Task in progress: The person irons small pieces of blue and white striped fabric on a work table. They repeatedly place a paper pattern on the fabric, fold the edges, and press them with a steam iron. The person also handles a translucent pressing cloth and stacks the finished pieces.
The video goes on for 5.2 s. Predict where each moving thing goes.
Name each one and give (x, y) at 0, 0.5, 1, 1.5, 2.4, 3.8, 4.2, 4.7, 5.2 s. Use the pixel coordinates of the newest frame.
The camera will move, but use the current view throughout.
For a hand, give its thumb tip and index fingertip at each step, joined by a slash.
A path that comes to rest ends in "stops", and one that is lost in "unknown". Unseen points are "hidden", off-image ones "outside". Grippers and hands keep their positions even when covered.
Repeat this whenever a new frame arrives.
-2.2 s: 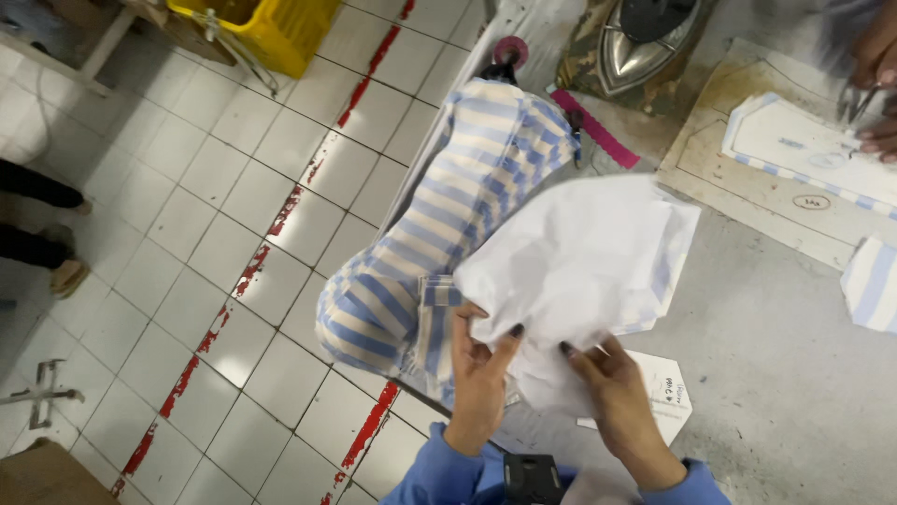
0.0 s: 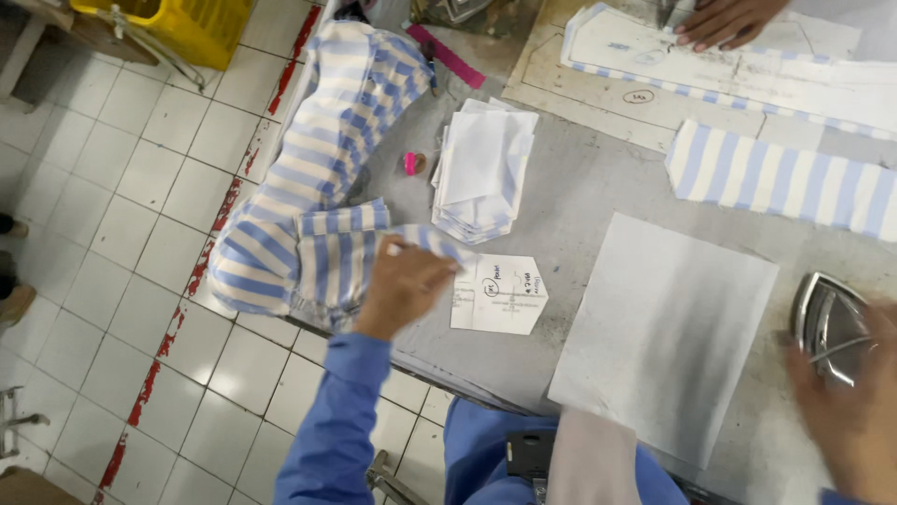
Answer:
blue and white striped pocket piece: (423, 250) (662, 350) (654, 297) stops
paper pocket pattern: (498, 293) (498, 293) (498, 293) (498, 293) (493, 294) (650, 338) (651, 325) stops
steam iron with camouflage-wrapped handle: (848, 339) (882, 389) stops
left hand: (451, 267)/(455, 268) (631, 320)/(618, 311) (617, 327)/(625, 289) (613, 327)/(630, 299) (480, 303)/(440, 288) (606, 325)/(599, 311) (605, 309)/(602, 295) (605, 310)/(594, 290) (604, 312)/(594, 295)
right hand: (792, 334)/(863, 302) (730, 351)/(740, 338) (667, 389)/(684, 357) (671, 388)/(693, 359) (640, 400)/(633, 374) (681, 360)/(697, 348) (681, 348)/(705, 342) stops

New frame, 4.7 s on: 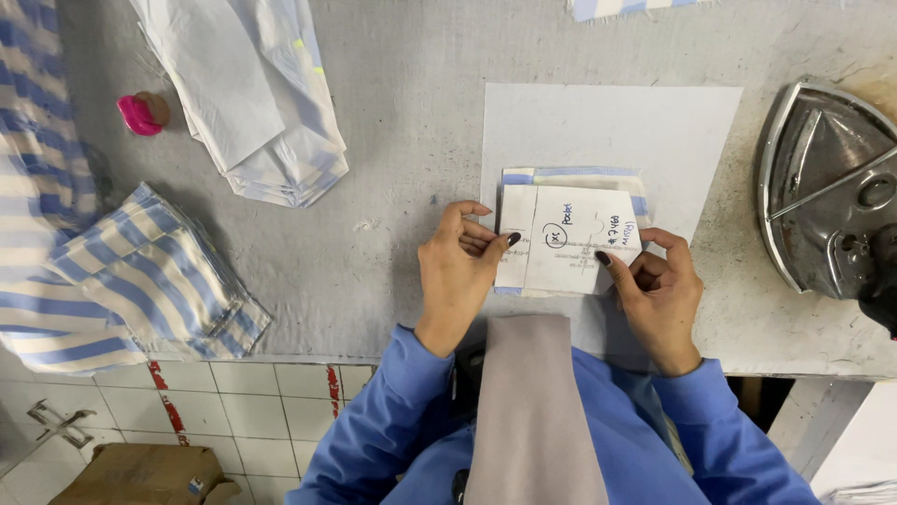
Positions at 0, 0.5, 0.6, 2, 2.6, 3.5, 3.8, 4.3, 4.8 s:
left hand: (507, 237)/(486, 215) (508, 238)/(489, 221) (508, 238)/(489, 221) (506, 236)/(487, 225) (504, 237)/(487, 227) (505, 237)/(488, 227) (503, 237)/(488, 228) (502, 243)/(477, 223) (550, 273)/(577, 229)
right hand: (606, 256)/(639, 234) (607, 254)/(638, 232) (607, 254)/(638, 232) (606, 252)/(639, 233) (640, 274)/(646, 267) (610, 314)/(604, 297) (612, 313)/(599, 291) stops

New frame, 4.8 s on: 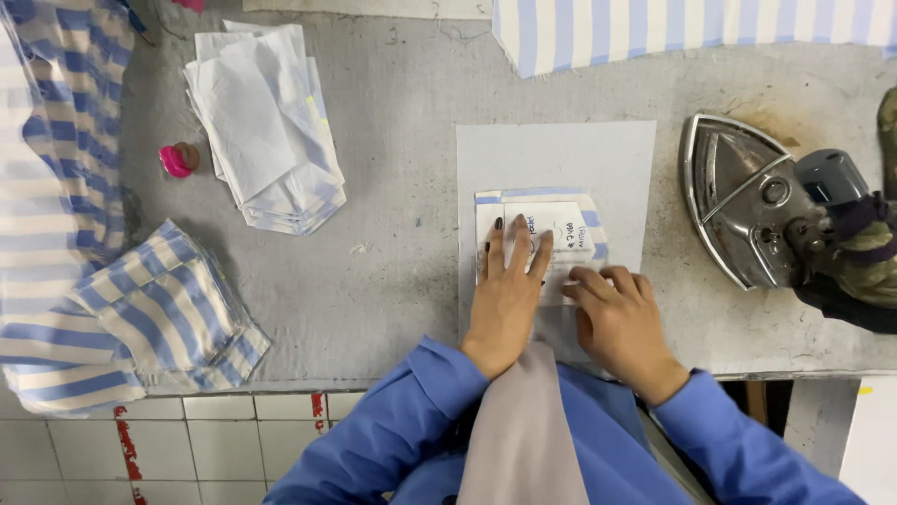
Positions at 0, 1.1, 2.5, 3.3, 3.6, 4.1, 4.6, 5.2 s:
translucent white pressing cloth: (554, 171) (555, 257) (546, 267) (542, 266) (535, 264) (541, 273) (535, 288) (545, 273)
paper pocket pattern: (544, 241) hidden hidden (547, 303) stops
steam iron with camouflage-wrapped handle: (779, 210) (779, 210) (779, 210) (767, 211) (665, 266) (613, 210) (538, 199) (547, 194)
left hand: (527, 280)/(544, 235) (541, 275)/(537, 240) (525, 277)/(565, 253) (519, 278)/(538, 253) (518, 280)/(538, 251) (522, 286)/(533, 264) (545, 325)/(559, 308) (549, 308)/(573, 279)
right hand: (587, 308)/(568, 294) (546, 288)/(534, 256) (541, 324)/(529, 279) (803, 175)/(839, 198) (651, 280)/(688, 256) (584, 211)/(624, 195) (489, 242)/(509, 200) (605, 293)/(608, 296)

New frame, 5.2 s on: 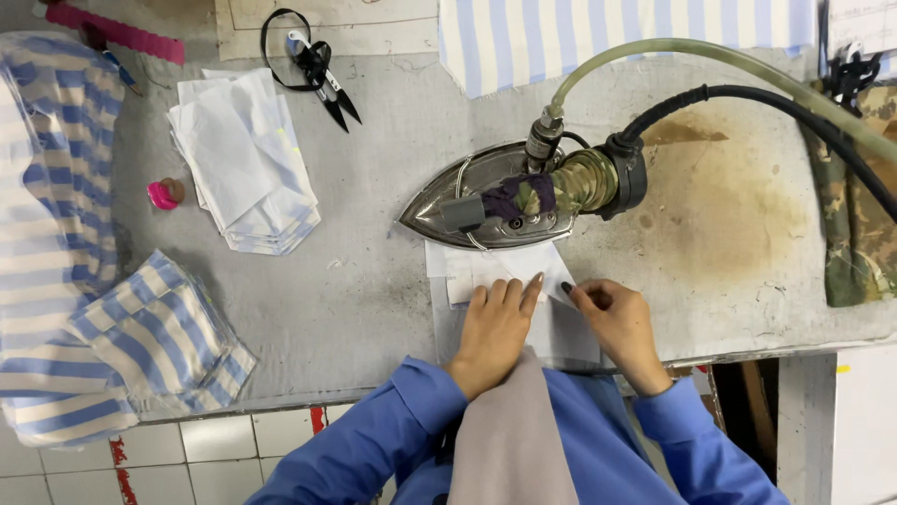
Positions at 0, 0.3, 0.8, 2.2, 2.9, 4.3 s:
translucent white pressing cloth: (516, 275) (504, 274) (491, 270) (483, 277) (460, 282) (468, 256)
steam iron with camouflage-wrapped handle: (502, 199) (502, 199) (502, 199) (502, 199) (479, 205) (568, 294)
left hand: (518, 306)/(538, 276) (518, 326)/(528, 306) (507, 287)/(494, 277) (483, 313)/(472, 293) (458, 297)/(456, 284) (459, 277)/(449, 268)
right hand: (573, 288)/(577, 292) (544, 284)/(540, 281) (508, 329)/(508, 315) (521, 282)/(518, 285) (457, 253)/(449, 195) (540, 344)/(548, 311)

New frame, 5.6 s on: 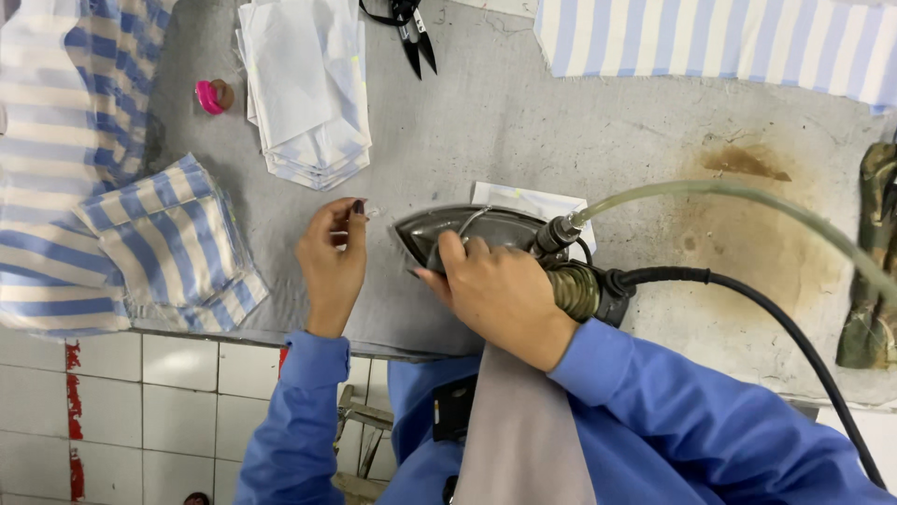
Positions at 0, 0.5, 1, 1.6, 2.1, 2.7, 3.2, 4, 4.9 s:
translucent white pressing cloth: (527, 205) (527, 205) (555, 244) (524, 263) (517, 259) (519, 262) (518, 264) (508, 281) (508, 281)
blue and white striped pocket piece: hidden hidden hidden (523, 261) (517, 259) (519, 262) (518, 264) (509, 284) (509, 284)
steam iron with camouflage-wrapped handle: (493, 252) (598, 285) (754, 253) (754, 253) (754, 253) (754, 253) (754, 253) (754, 253) (592, 250)
left hand: (355, 210)/(359, 204) (452, 232)/(451, 211) (501, 256)/(519, 192) (469, 275)/(465, 262) (482, 285)/(437, 257) (483, 283)/(439, 256) (486, 285)/(436, 257) (534, 261)/(539, 216) (458, 282)/(424, 251)
right hand: (424, 274)/(458, 256) (553, 336)/(572, 296) (592, 286)/(637, 244) (572, 289)/(554, 287) (598, 273)/(590, 236) (561, 246)/(562, 247) (569, 249)/(576, 264) (553, 296)/(562, 253) (565, 249)/(588, 217)

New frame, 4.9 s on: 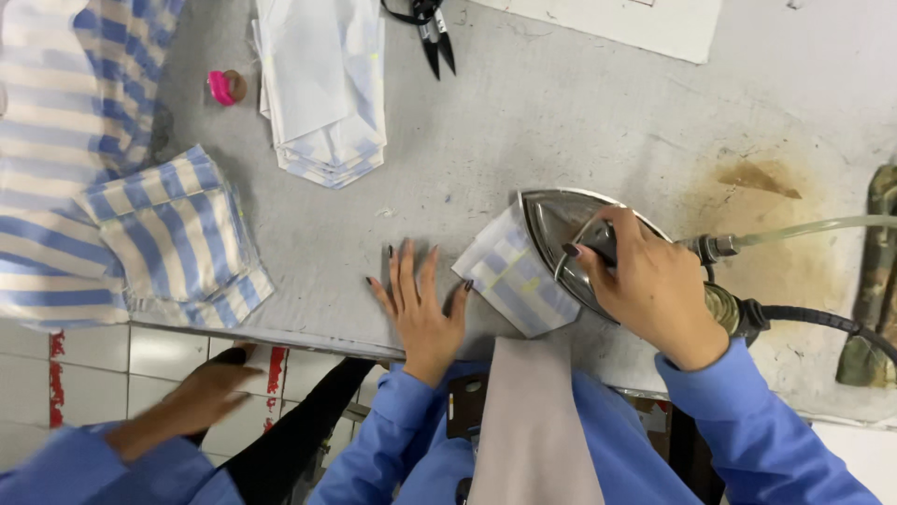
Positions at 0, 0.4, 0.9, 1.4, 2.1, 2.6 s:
translucent white pressing cloth: (513, 274) (513, 274) (513, 274) (513, 274) (540, 282) (613, 306)
blue and white striped pocket piece: (513, 274) (513, 274) (513, 274) (513, 274) (541, 283) (617, 308)
steam iron with camouflage-wrapped handle: (605, 255) (559, 267) (533, 298) (574, 251) (777, 277) (804, 289)
left hand: (468, 283)/(435, 250) (413, 272)/(392, 251) (317, 243)/(299, 226) (327, 239)/(311, 226) (533, 242)/(557, 202) (561, 301)/(580, 299)
right hand: (580, 254)/(605, 223) (522, 294)/(525, 258) (485, 350)/(488, 309) (540, 232)/(566, 209) (760, 237)/(807, 206) (545, 323)/(553, 281)

